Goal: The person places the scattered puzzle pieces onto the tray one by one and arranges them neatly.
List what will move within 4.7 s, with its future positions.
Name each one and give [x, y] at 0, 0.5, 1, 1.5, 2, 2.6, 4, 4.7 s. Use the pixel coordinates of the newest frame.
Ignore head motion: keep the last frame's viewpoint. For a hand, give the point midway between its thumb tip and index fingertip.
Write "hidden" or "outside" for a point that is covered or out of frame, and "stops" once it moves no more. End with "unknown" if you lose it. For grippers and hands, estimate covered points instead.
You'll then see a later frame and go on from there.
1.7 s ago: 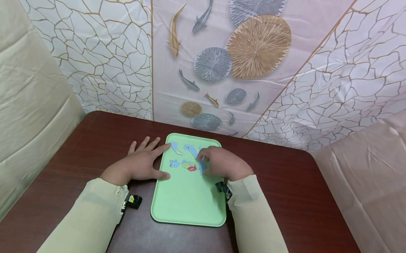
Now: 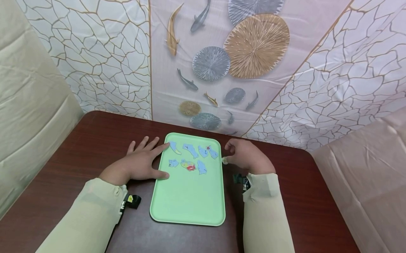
small yellow-green puzzle piece: [225, 160] [224, 159] [224, 159] [224, 160] [224, 161] [224, 157] [210, 162] [208, 163]
right hand: [230, 155] [229, 157] [229, 159] [229, 160] [231, 162] [229, 159] [214, 164] [212, 165]

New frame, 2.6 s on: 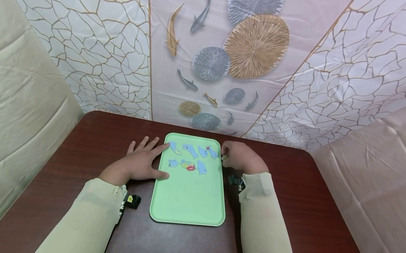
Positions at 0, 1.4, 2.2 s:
small yellow-green puzzle piece: [224, 157] [210, 162] [208, 164]
right hand: [229, 159] [214, 164] [212, 166]

